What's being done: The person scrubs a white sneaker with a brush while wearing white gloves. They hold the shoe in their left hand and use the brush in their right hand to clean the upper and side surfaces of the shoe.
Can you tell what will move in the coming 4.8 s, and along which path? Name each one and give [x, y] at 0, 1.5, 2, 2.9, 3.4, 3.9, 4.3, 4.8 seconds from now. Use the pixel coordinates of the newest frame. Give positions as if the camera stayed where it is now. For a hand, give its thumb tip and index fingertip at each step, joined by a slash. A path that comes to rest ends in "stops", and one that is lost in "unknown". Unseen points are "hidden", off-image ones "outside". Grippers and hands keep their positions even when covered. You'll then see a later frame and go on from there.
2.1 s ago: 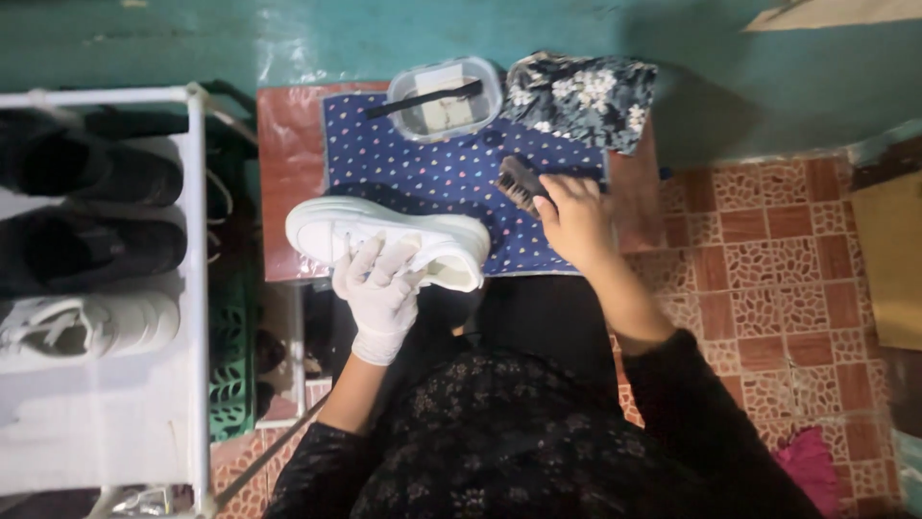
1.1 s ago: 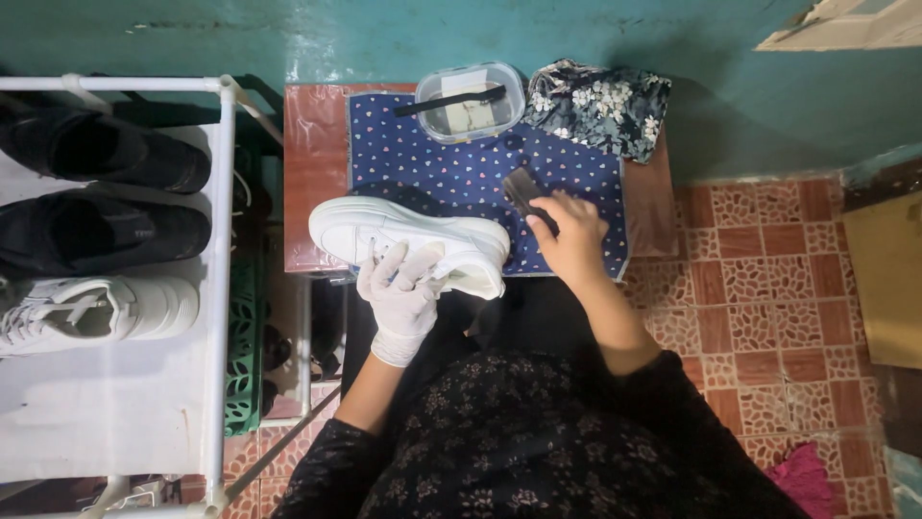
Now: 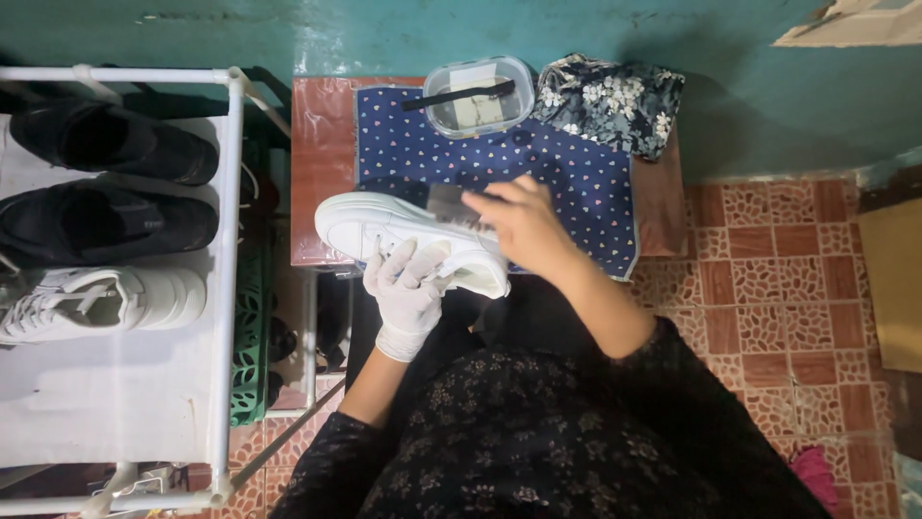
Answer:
white sneaker: [413, 242] [416, 241] [417, 237] [428, 218] [425, 215] [435, 203] [429, 195] [436, 206]
dark wooden shoe brush: [461, 208] [505, 213] [511, 212] [525, 212] [523, 215] [657, 156] [649, 170] [580, 181]
left hand: [448, 283]/[454, 281] [454, 276]/[453, 273] [448, 277]/[459, 276] [450, 216]/[439, 222] [461, 229]/[446, 227] [453, 208]/[445, 205] [442, 197]/[431, 195] [468, 218]/[459, 217]
right hand: [489, 215]/[463, 202] [529, 221]/[521, 201] [527, 225]/[525, 199] [529, 237]/[545, 196] [528, 237]/[534, 193] [663, 170]/[664, 154] [642, 172]/[651, 177] [577, 198]/[581, 179]

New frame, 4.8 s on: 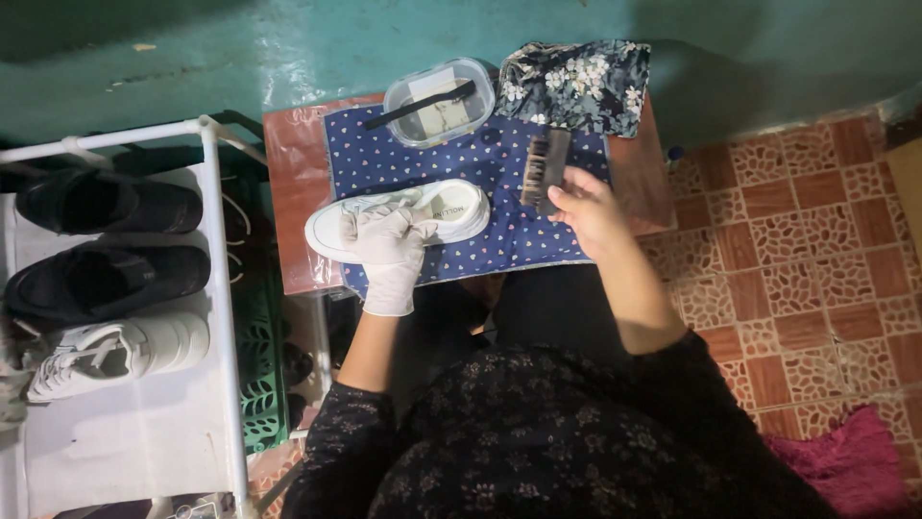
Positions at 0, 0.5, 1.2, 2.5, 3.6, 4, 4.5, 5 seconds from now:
white sneaker: [399, 219] [397, 219] [395, 220] [395, 219] [443, 214] stops
dark wooden shoe brush: [546, 170] [499, 187] [497, 195] [497, 191] [507, 174] [491, 181] [470, 178] [496, 163]
left hand: [434, 225]/[423, 226] [440, 221]/[425, 231] [446, 220]/[432, 224] [437, 223]/[423, 224] [442, 185]/[434, 188] [437, 185]/[423, 184] stops
right hand: [546, 188]/[549, 167] [502, 207]/[515, 173] [505, 220]/[521, 178] [509, 210]/[516, 172] [503, 202]/[529, 157] [491, 209]/[510, 160] [476, 202]/[485, 157] [500, 189]/[516, 143]

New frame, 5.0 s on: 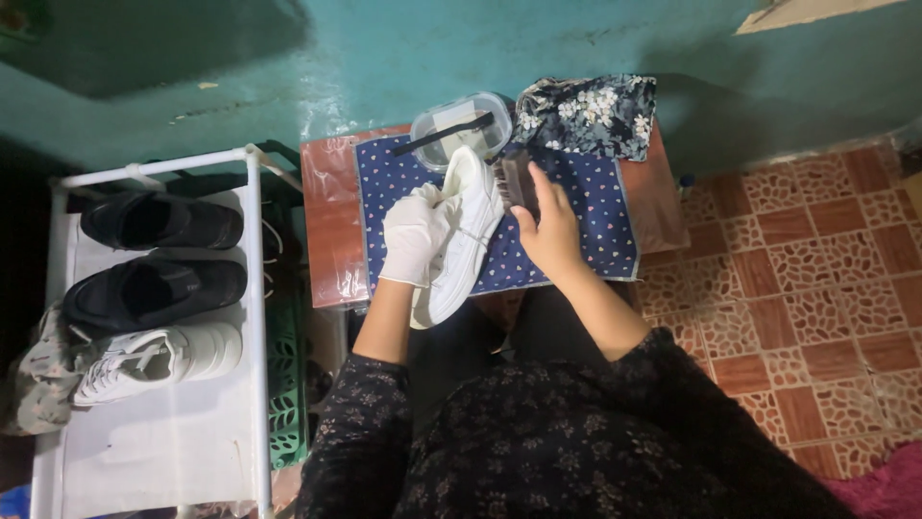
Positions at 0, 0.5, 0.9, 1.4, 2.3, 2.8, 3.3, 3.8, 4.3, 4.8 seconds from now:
dark wooden shoe brush: [511, 182] [500, 194] [504, 202] [504, 205] [500, 185] [473, 223] [497, 171] [491, 181] [487, 195] [500, 199]
right hand: [515, 206]/[530, 163] [496, 217]/[509, 174] [497, 228]/[517, 185] [503, 230]/[516, 188] [501, 209]/[515, 170] [475, 245]/[479, 207] [506, 189]/[512, 151] [497, 206]/[509, 170] [487, 222]/[501, 185] [497, 222]/[514, 188]

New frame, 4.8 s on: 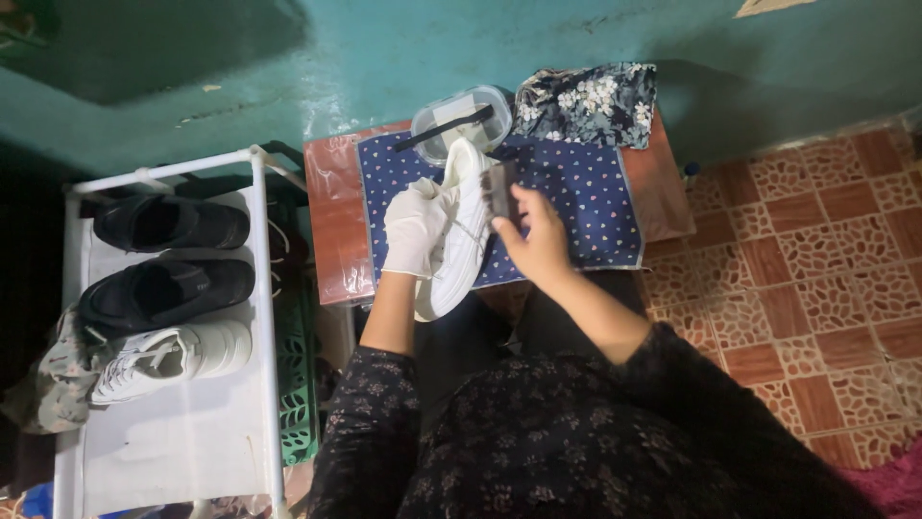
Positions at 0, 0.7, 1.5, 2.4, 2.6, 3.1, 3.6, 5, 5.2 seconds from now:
white sneaker: [457, 231] [455, 233] [475, 236] stops
dark wooden shoe brush: [498, 198] [481, 219] [518, 218] [516, 230] [523, 217] [495, 269] [524, 215] [513, 241] [510, 242]
left hand: [456, 200]/[448, 205] [453, 195]/[450, 199] [434, 197]/[449, 204] [487, 217]/[477, 218] [485, 215]/[474, 215] stops
right hand: [496, 220]/[511, 186] [484, 241]/[490, 208] [513, 233]/[543, 200] [500, 245]/[532, 215] [508, 238]/[538, 209] [495, 290]/[516, 251] [510, 236]/[540, 208] [504, 267]/[536, 221] [502, 285]/[534, 220]

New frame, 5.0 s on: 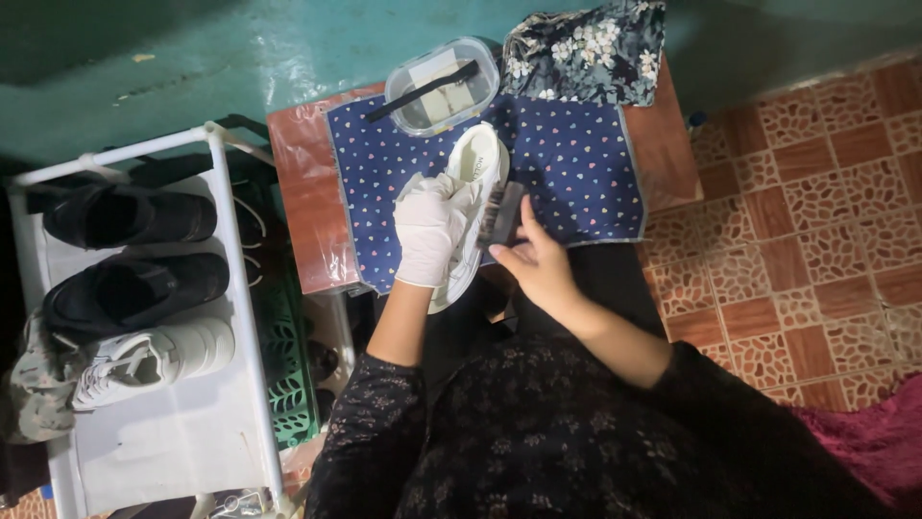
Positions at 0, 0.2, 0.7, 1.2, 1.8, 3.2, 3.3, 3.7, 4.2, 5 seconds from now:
dark wooden shoe brush: [501, 219] [498, 221] [500, 216] [490, 244] [479, 257] [480, 250] [483, 253] [495, 223] [481, 261] [479, 275]
right hand: [492, 249]/[526, 196] [490, 268]/[524, 195] [493, 261]/[530, 184] [477, 280]/[497, 209] [469, 285]/[489, 228] [475, 281]/[487, 214] [478, 288]/[486, 218] [480, 273]/[496, 201] [479, 299]/[482, 226] [476, 307]/[487, 238]

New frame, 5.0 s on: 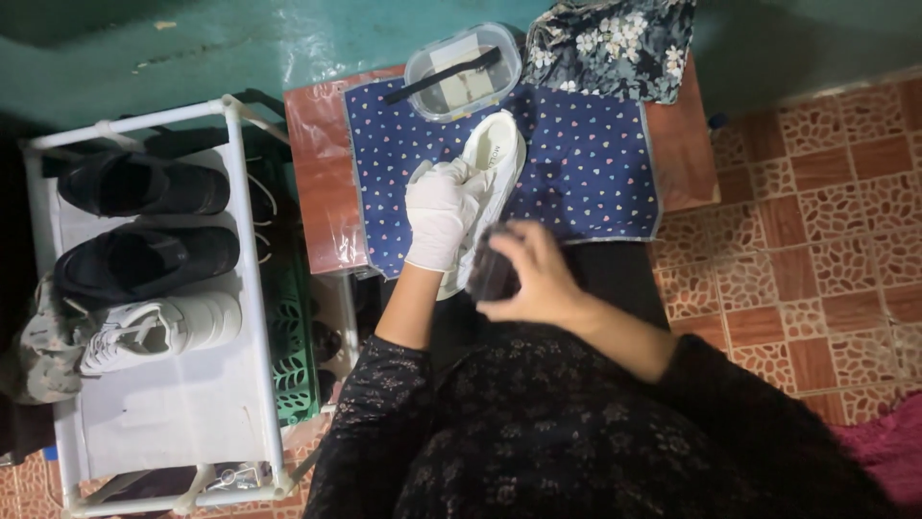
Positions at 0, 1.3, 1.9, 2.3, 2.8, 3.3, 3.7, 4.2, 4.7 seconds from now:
dark wooden shoe brush: [491, 267] [510, 205] [504, 209] [496, 231] [497, 234] [501, 221] [518, 201] [515, 188] [524, 182]
left hand: [490, 180]/[477, 177] [485, 177]/[474, 180] [482, 184]/[479, 179] [468, 210]/[454, 180] [481, 209]/[470, 178] [490, 206]/[476, 184] [492, 205]/[481, 190] [482, 205]/[475, 188] [429, 159]/[449, 170]
right hand: [486, 299]/[501, 230] [495, 252]/[516, 175] [491, 248]/[513, 170] [490, 262]/[506, 187] [491, 264]/[509, 189] [488, 252]/[516, 180] [495, 247]/[535, 172] [489, 235]/[539, 158] [501, 221]/[573, 146]

